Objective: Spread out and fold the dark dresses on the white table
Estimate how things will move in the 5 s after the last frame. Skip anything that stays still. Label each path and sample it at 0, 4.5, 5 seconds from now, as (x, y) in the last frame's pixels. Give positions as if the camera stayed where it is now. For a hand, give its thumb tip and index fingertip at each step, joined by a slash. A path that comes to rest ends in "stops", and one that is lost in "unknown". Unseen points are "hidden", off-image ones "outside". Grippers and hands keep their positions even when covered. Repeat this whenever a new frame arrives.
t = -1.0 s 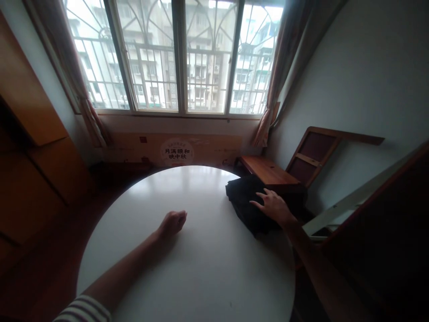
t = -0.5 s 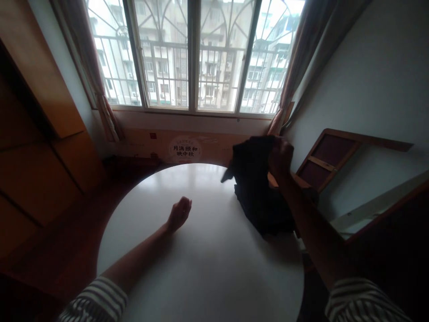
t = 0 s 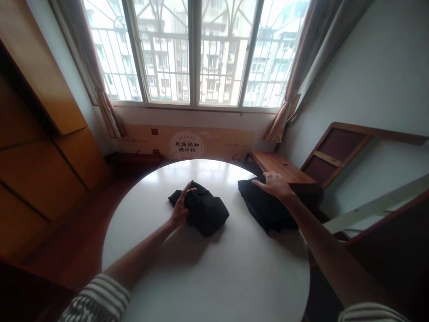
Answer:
navy button-up shirt dress: (269, 207) hidden (198, 226)

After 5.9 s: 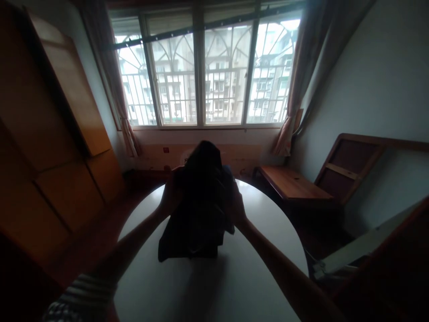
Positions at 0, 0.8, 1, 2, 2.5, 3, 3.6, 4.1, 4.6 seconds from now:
navy button-up shirt dress: (198, 219) (206, 209) (198, 205) (204, 214) (219, 213) (233, 212) (197, 220) (184, 222) (173, 197)
black dress: (202, 174) hidden hidden hidden (190, 208) (189, 230) (181, 185) (173, 210) (159, 194)
left hand: (186, 185)/(184, 169) (192, 202)/(193, 193) (182, 186)/(181, 178) (180, 191)/(177, 186) (182, 197)/(184, 195) (183, 219)/(182, 205) (176, 192)/(171, 186) (168, 215)/(161, 197) (159, 192)/(153, 185)
right hand: (219, 194)/(222, 179) (229, 205)/(226, 202) (231, 187)/(228, 183) (223, 192)/(231, 176) unknown

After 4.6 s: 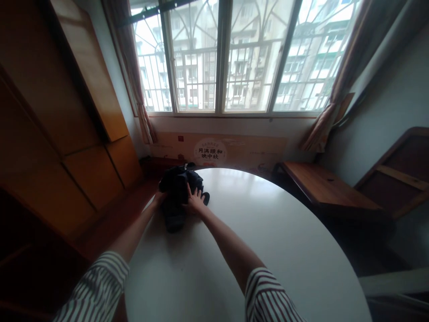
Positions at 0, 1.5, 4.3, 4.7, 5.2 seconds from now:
navy button-up shirt dress: (189, 192) (195, 192) (230, 265) (232, 253) (232, 260)
left hand: (175, 186)/(168, 178) (229, 260)/(230, 223) (227, 216)/(224, 214) (215, 200)/(213, 200) (235, 225)/(237, 215)
right hand: (180, 206)/(188, 184) (243, 260)/(244, 224) (265, 231)/(262, 215) (293, 224)/(290, 220) (252, 224)/(257, 215)

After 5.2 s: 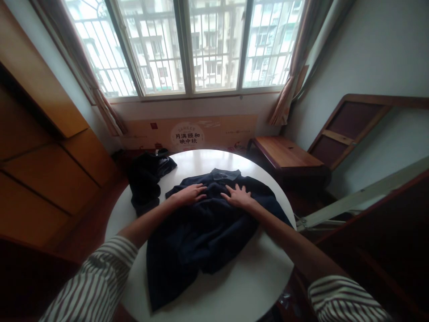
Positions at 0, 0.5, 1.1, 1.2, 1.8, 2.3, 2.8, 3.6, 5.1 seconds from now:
navy button-up shirt dress: (209, 225) (212, 213) (217, 207) (215, 207) (212, 196) (217, 230) (217, 233) (221, 219) (222, 217)
left hand: (206, 197)/(208, 188) (211, 183)/(204, 173) (209, 174)/(202, 169) (206, 170)/(203, 168) (181, 234)/(191, 235) (155, 245)/(160, 249) (209, 193)/(204, 183) (210, 173)/(205, 167) (219, 181)/(220, 176)
right hand: (221, 193)/(226, 185) (220, 173)/(218, 168) (235, 212)/(239, 220) (233, 237)/(240, 241) (235, 225)/(229, 225) (279, 240)/(279, 247) (217, 194)/(219, 183) (217, 174)/(217, 169) (220, 164)/(218, 163)

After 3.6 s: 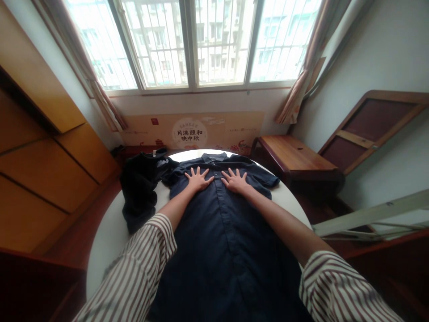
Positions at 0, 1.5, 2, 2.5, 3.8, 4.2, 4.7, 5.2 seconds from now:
left hand: (214, 177)/(208, 170) (224, 187)/(225, 181) stops
right hand: (221, 179)/(221, 173) (225, 168)/(222, 166) (221, 165)/(223, 162) (257, 175)/(269, 173) (246, 156)/(247, 155) (236, 160)/(236, 158) (222, 165)/(223, 161) (239, 160)/(239, 159)

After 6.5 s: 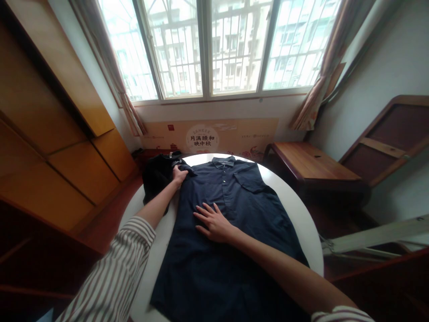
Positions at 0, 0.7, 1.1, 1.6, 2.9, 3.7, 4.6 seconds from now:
navy button-up shirt dress: (227, 225) (227, 225) (227, 224) (229, 233) (225, 240) stops
left hand: (190, 167)/(190, 166) (203, 177)/(204, 175) (205, 177)/(204, 171) (192, 236)/(198, 230) (136, 295)/(147, 295) (145, 264)/(144, 273) unknown

